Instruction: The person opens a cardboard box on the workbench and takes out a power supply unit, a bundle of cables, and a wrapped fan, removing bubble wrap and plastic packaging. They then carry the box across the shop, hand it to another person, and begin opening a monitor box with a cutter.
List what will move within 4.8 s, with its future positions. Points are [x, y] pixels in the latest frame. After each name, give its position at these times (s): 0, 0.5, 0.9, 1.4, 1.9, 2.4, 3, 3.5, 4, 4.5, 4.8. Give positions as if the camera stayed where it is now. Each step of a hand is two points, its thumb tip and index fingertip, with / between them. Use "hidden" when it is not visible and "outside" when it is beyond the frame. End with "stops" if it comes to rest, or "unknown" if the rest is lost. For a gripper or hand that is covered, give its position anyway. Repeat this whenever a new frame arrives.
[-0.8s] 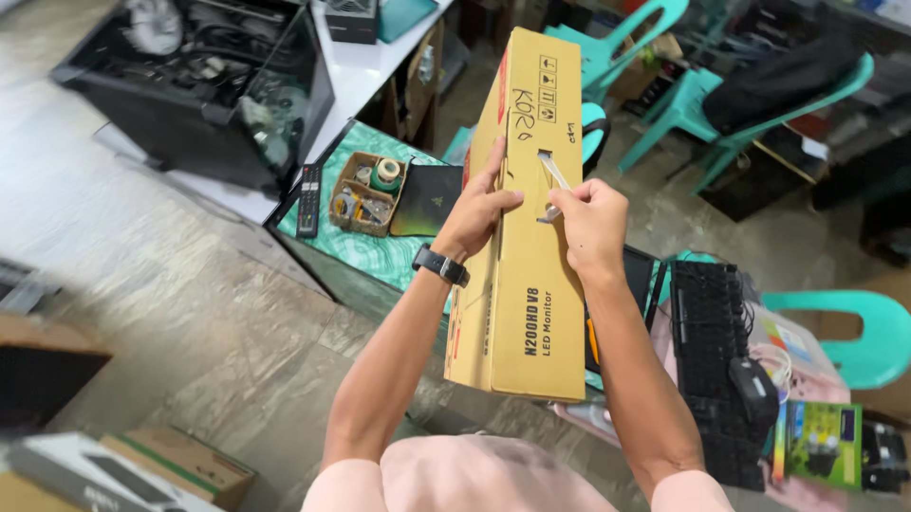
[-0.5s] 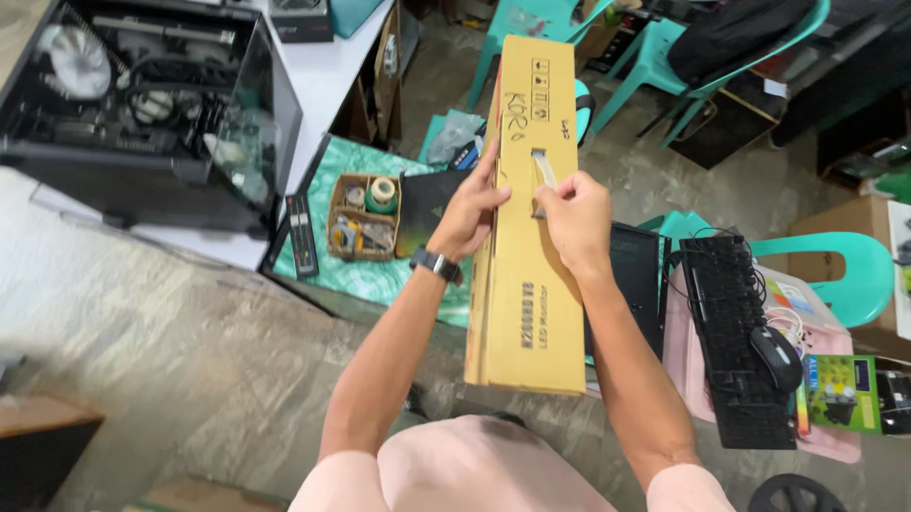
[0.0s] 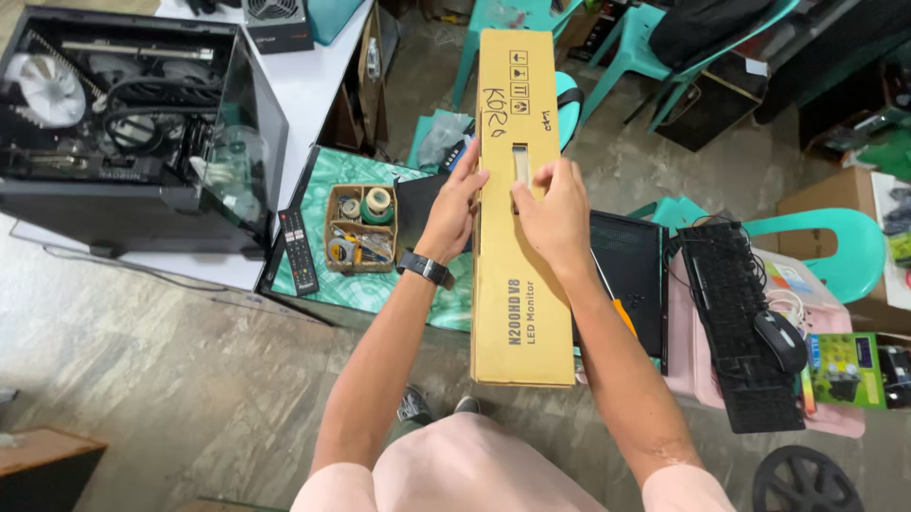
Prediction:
yellow LED monitor box: [521, 210] [506, 212] [510, 208] [506, 214] [528, 232] stops
small cardboard organizer with tape rolls and tools: [360, 228] [360, 228] [360, 228] [360, 228] [360, 228] [366, 225] [368, 261] [349, 330] [446, 453] [572, 405] [575, 324]
left hand: [485, 170]/[481, 136] [475, 166]/[474, 134] [481, 168]/[482, 138] [457, 167]/[469, 147] [352, 180]/[359, 177] [367, 231]/[358, 215] [353, 251]/[350, 246] [337, 328]/[313, 319] [433, 456]/[406, 436] [562, 419]/[535, 381] [565, 333]/[541, 303]
right hand: [523, 179]/[541, 181] [519, 189]/[529, 182] [508, 196]/[528, 176] [446, 221]/[466, 182] [368, 198]/[392, 173] [370, 236]/[398, 212] [391, 288]/[401, 273] [386, 352]/[384, 340] [486, 477]/[482, 463] [604, 432]/[601, 415] [605, 345]/[600, 334]

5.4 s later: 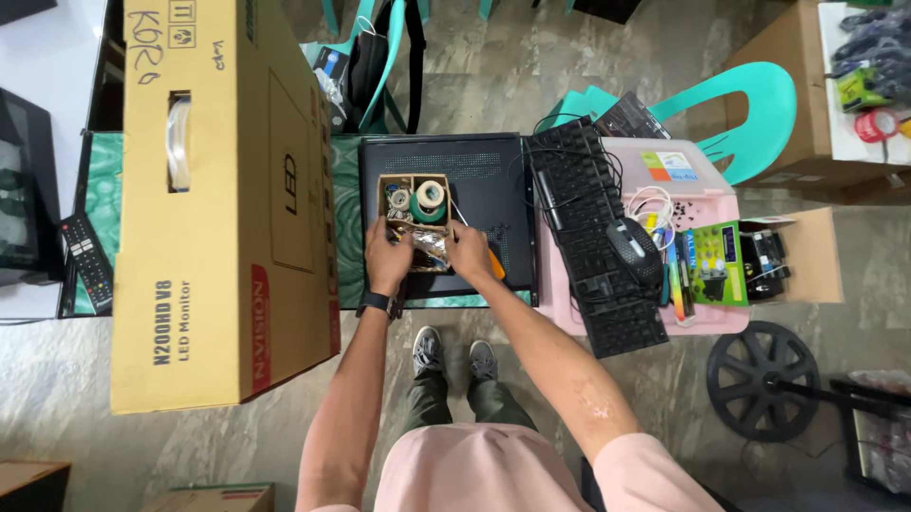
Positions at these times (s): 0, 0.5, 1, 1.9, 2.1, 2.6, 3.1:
yellow LED monitor box: [221, 192] [221, 192] [221, 192] [221, 192] [221, 192] [221, 192] [248, 179]
small cardboard organizer with tape rolls and tools: [414, 220] [433, 220] [401, 225] [445, 225] [447, 226] [438, 236] [438, 236]
orange-handled screwdriver: [488, 252] [488, 252] [488, 252] [500, 242] [494, 235] [463, 255] [416, 284]
left hand: [409, 230]/[380, 212] [426, 241]/[384, 218] [397, 239]/[351, 219] [434, 248]/[387, 227] [415, 231]/[410, 230] [207, 229]/[220, 209] [200, 181]/[197, 151]
right hand: [446, 232]/[443, 226] [473, 243]/[489, 220] [504, 236]/[517, 212] [496, 251]/[510, 228] [483, 232]/[490, 213] [334, 182]/[329, 169] [212, 137]/[218, 101]

